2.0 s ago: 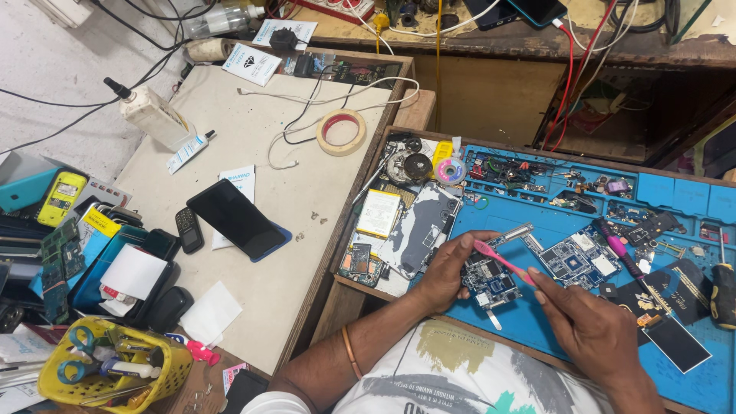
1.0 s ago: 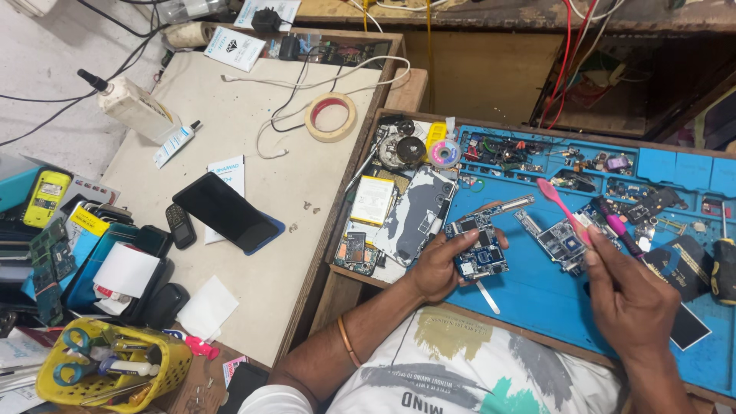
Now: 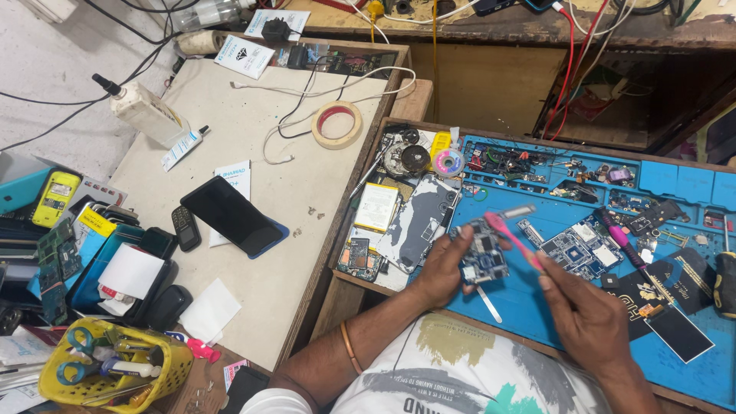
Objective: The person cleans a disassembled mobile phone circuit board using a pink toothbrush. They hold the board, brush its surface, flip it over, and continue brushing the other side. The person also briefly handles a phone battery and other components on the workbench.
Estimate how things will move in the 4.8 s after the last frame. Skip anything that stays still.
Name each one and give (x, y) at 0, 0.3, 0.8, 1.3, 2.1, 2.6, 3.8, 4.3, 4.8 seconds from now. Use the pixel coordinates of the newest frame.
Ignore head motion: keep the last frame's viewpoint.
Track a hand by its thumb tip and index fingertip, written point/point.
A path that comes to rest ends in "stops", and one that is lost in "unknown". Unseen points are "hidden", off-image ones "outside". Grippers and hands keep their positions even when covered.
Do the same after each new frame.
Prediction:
blue phone circuit board with a narrow arm: (482, 250) (463, 236) (466, 239) (470, 247) (477, 257) (479, 260) (512, 247) (527, 268) (516, 292)
pink toothbrush: (523, 250) (513, 266) (514, 276) (496, 277) (498, 265) (502, 255) (559, 227) (565, 227) (546, 234)
left hand: (467, 225)/(497, 247) (444, 212)/(486, 230) (446, 213)/(474, 196) (434, 218)/(490, 208) (440, 229)/(505, 223) (438, 241)/(504, 228) (499, 253)/(514, 224) (511, 280)/(529, 275) (490, 263)/(524, 283)
right hand: (542, 282)/(544, 253) (541, 296)/(535, 267) (550, 304)/(541, 278) (523, 304)/(516, 275) (521, 298)/(517, 268) (524, 288)/(522, 261) (547, 281)/(550, 261) (561, 279)/(557, 277) (551, 290)/(545, 287)

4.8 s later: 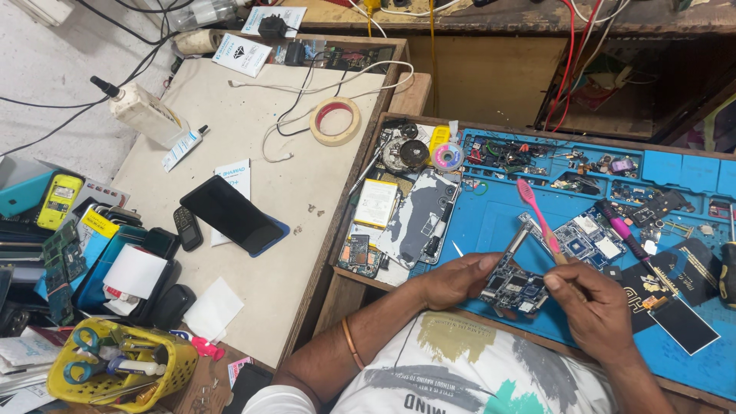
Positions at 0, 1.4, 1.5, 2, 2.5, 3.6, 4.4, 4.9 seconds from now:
blue phone circuit board with a narrow arm: (515, 285) (479, 234) (483, 238) (474, 225) (489, 244) (490, 245) (509, 263) (502, 254)
pink toothbrush: (545, 227) (503, 251) (523, 237) (509, 249) (520, 242) (520, 243) (578, 224) (581, 222)
left hand: (489, 257)/(524, 276) (440, 236)/(493, 206) (450, 245)/(497, 211) (445, 232)/(485, 196) (471, 251)/(502, 217) (452, 235)/(507, 220) (518, 304)/(516, 233) (518, 289)/(496, 206)
right hand: (551, 283)/(545, 280) (523, 284)/(524, 252) (533, 277)/(537, 245) (527, 286)/(528, 252) (537, 276)/(536, 246) (536, 280)/(536, 248) (567, 285)/(563, 263) (574, 277)/(567, 265)

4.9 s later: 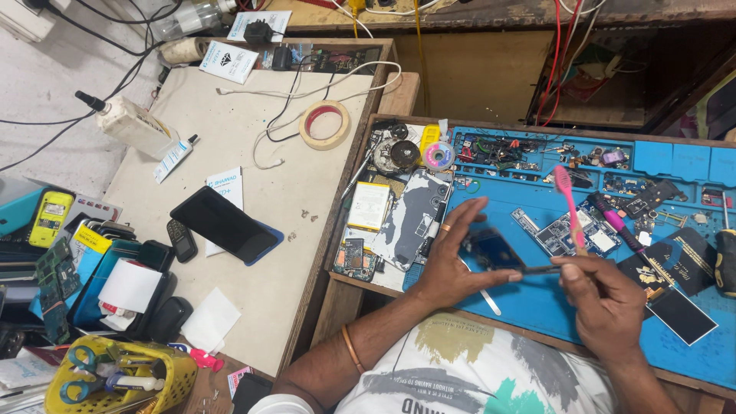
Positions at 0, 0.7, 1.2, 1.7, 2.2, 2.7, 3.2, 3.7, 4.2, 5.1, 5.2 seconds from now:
blue phone circuit board with a narrow arm: (495, 251) (503, 219) (504, 231) (521, 256) (517, 257) (513, 259) (513, 260) (519, 260) (531, 268) (526, 257) (524, 257)
pink toothbrush: (573, 215) (556, 223) (542, 258) (542, 221) (534, 225) (528, 224) (529, 225) (541, 225) (557, 223) (539, 218) (537, 220)
left hand: (512, 286)/(486, 204) (479, 236)/(480, 209) (474, 233)/(478, 219) (492, 244)/(498, 225) (487, 243)/(493, 228) (495, 249)/(496, 232) (494, 250)/(495, 239) (497, 258)/(494, 238) (510, 275)/(510, 258) (499, 251)/(494, 234) (497, 249)/(494, 235)
right hand: (567, 271)/(560, 259) (550, 281)/(551, 264) (527, 306)/(530, 284) (549, 271)/(542, 281) (538, 270)/(534, 279) (537, 275)/(529, 282) (539, 276)/(531, 283) (538, 278)/(539, 266) (548, 280)/(545, 261) (551, 271)/(545, 273) (550, 272)/(543, 272)

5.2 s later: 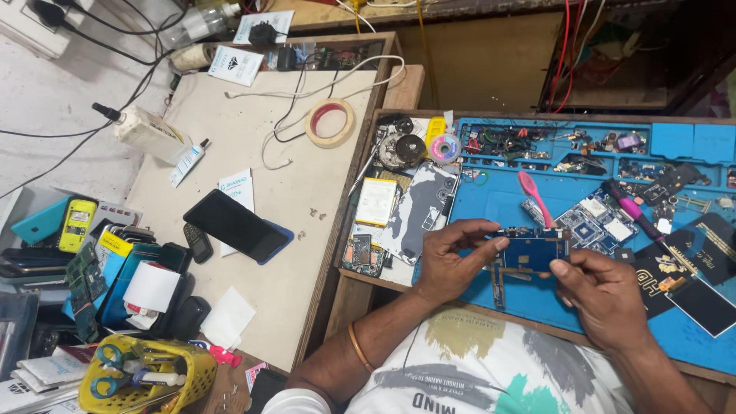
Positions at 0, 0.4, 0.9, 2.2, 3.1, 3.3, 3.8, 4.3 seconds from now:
blue phone circuit board with a narrow arm: (530, 252) (528, 257) (531, 260) (537, 277) (535, 279) (532, 280) (530, 282) (524, 274)
pink toothbrush: (544, 213) (542, 216) (565, 210) (587, 214) (576, 216) (564, 220) (560, 222) (568, 213)
left hand: (501, 245)/(497, 230) (495, 243)/(497, 238) (499, 246)/(500, 239) (510, 261)/(512, 253) (510, 260)/(513, 252) (512, 261)/(513, 250) (509, 260)/(512, 251) (505, 252)/(507, 243)
right hand: (559, 266)/(552, 266) (557, 272)/(549, 271) (559, 268)/(556, 252) (574, 271)/(582, 251) (570, 273)/(573, 255) (564, 275)/(565, 255) (563, 278)/(563, 260) (566, 271)/(568, 252)

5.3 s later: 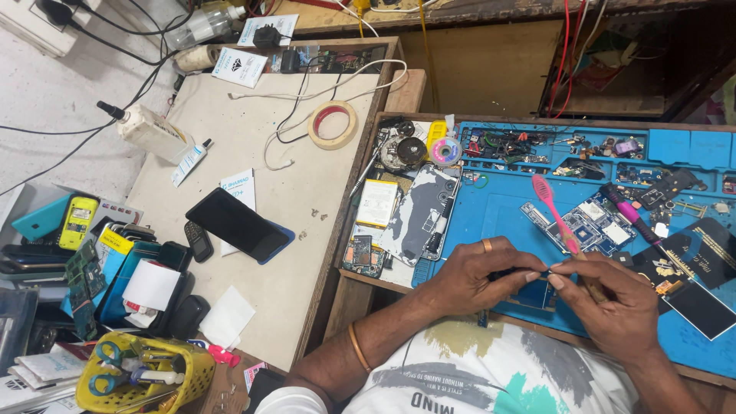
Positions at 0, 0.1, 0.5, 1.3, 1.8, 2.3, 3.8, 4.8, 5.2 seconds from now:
blue phone circuit board with a narrow arm: (527, 287) (526, 289) (526, 288) (526, 291) (526, 291) (525, 289) (526, 274) (533, 282) (544, 281)
pink toothbrush: (561, 223) (559, 223) (559, 225) (556, 227) (556, 227) (556, 226) (587, 222) (550, 223) (556, 211)
left hand: (532, 281)/(539, 268) (532, 281)/(539, 269) (534, 280)/(538, 266) (533, 281)/(538, 270) (532, 280)/(536, 271) (531, 279)/(536, 267) (532, 286)/(539, 285) (526, 313)/(536, 243) (523, 304)/(534, 244)
right hand: (556, 283)/(559, 266) (554, 284)/(556, 269) (553, 284)/(556, 269) (550, 285)/(551, 271) (550, 285)/(551, 269) (550, 283)/(551, 267) (556, 279)/(565, 255) (550, 275)/(546, 252) (555, 267)/(551, 248)

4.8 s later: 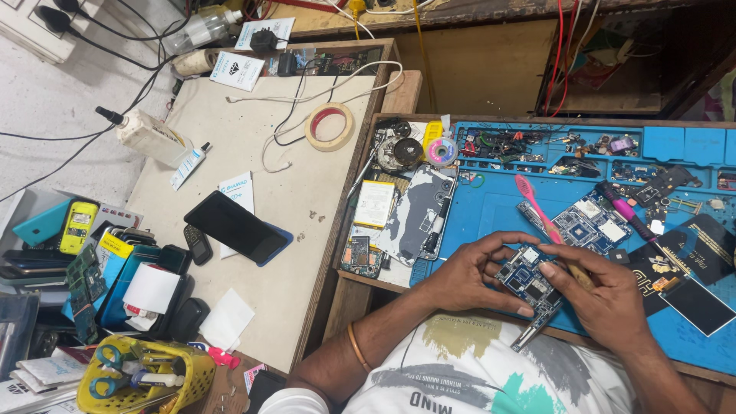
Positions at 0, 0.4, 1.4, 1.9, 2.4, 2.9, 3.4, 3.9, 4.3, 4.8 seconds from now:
blue phone circuit board with a narrow arm: (531, 281) (542, 280) (541, 289) stops
left hand: (523, 312)/(533, 242) (521, 303)/(532, 242) (520, 308)/(527, 249) (520, 309)/(528, 252) stops

